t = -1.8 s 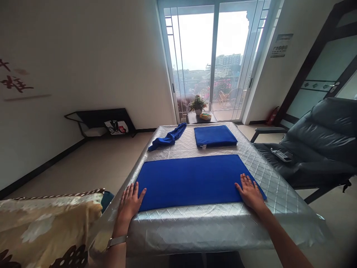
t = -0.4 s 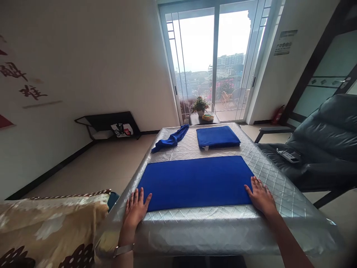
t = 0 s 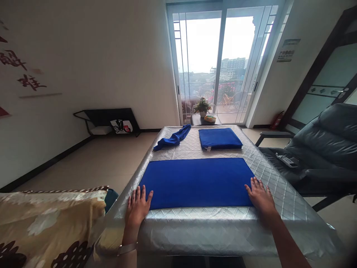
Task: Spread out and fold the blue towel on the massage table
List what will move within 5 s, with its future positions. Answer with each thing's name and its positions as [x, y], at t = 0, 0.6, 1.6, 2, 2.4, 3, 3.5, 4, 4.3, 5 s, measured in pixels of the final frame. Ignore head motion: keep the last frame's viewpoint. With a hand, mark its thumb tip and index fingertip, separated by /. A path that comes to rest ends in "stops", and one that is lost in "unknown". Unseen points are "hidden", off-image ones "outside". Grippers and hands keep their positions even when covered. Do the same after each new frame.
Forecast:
left hand: [152, 192]/[143, 186] [151, 192]/[141, 186] [181, 186]/[174, 177] [201, 188]/[195, 177] [161, 184]/[154, 177] [154, 184]/[145, 178] [154, 184]/[145, 178] [154, 184]/[146, 178] [158, 179]/[149, 175] [187, 176]/[182, 168]
right hand: [246, 186]/[251, 179] [197, 184]/[201, 174] [247, 183]/[252, 175] [248, 184]/[251, 176] [248, 184]/[252, 176] [228, 180]/[229, 172] [199, 179]/[202, 171] [241, 177]/[244, 169] stops

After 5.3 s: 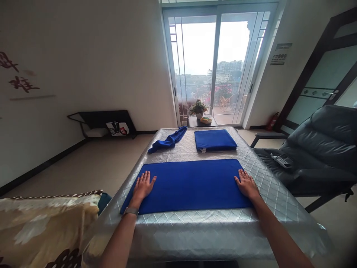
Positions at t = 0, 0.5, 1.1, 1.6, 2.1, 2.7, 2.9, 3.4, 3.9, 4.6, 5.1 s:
left hand: [155, 178]/[149, 172] [152, 177]/[145, 172] [152, 177]/[145, 172] [152, 177]/[145, 172] [170, 171]/[164, 165] [183, 167]/[179, 161] [166, 167]/[162, 162] [155, 166]/[151, 162] stops
right hand: [236, 178]/[239, 171] [230, 174]/[232, 167] [191, 172]/[193, 165] [230, 167]/[235, 162] [232, 168]/[237, 162] [233, 168]/[237, 162] [233, 168]/[237, 162] [233, 168]/[237, 162] [205, 165]/[207, 159] [220, 164]/[223, 159] [231, 164]/[235, 159]

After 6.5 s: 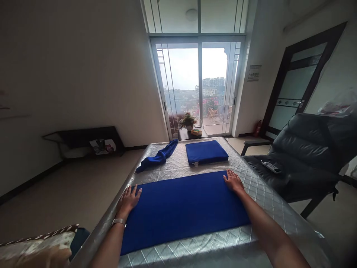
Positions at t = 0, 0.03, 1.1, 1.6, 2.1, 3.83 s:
left hand: [139, 190]/[134, 185] [140, 189]/[135, 185] [165, 194]/[162, 185] [135, 202]/[129, 196] [177, 187]/[175, 180] unknown

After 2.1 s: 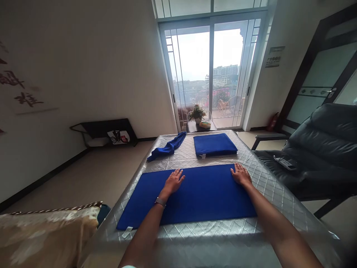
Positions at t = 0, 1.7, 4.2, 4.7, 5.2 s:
blue towel: [191, 192] [189, 195] [195, 197] [194, 197] [176, 197]
right hand: [232, 169]/[235, 164] [237, 165]/[234, 164] [236, 161]/[238, 164] [213, 156]/[215, 155] [170, 163]/[168, 163]

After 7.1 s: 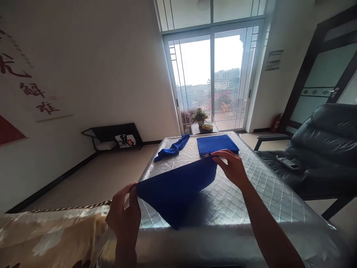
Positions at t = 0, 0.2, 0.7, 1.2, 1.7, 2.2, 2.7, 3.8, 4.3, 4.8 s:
blue towel: [178, 190] [196, 194] [199, 216] [252, 231] [211, 197] [210, 196] [209, 194] [196, 157] [201, 177] [201, 181]
left hand: [134, 187]/[133, 184] [138, 180]/[137, 177] [138, 204]/[138, 199] [188, 231]/[193, 227] [177, 201]/[180, 200] [175, 209]/[175, 209] [172, 211]/[172, 208] [157, 158]/[158, 156] [176, 193]/[175, 195] [173, 199]/[174, 200]
right hand: [214, 158]/[211, 155] [235, 159]/[232, 156] [270, 178]/[268, 172] [283, 171]/[279, 166] [206, 183]/[201, 180] [248, 234]/[243, 230] [254, 226]/[245, 220] [240, 155]/[234, 152] [233, 193]/[228, 194] [237, 199]/[230, 198]

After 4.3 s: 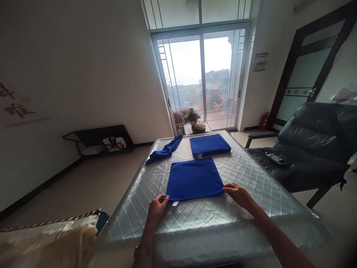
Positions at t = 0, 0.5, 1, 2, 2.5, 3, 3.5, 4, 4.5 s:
left hand: [169, 197]/[169, 199] [166, 203]/[167, 204] [165, 207]/[167, 207] [165, 208]/[167, 208] [211, 194]/[211, 186] [197, 202]/[193, 190] [183, 205]/[173, 194] [178, 207]/[173, 195] [180, 205]/[176, 192]
right hand: [226, 192]/[221, 194] [230, 198]/[223, 198] [229, 199]/[224, 199] [215, 195]/[217, 185] [215, 195]/[217, 185] [215, 195]/[217, 185] [215, 196]/[217, 186] [212, 187]/[214, 178] [212, 188]/[215, 179]

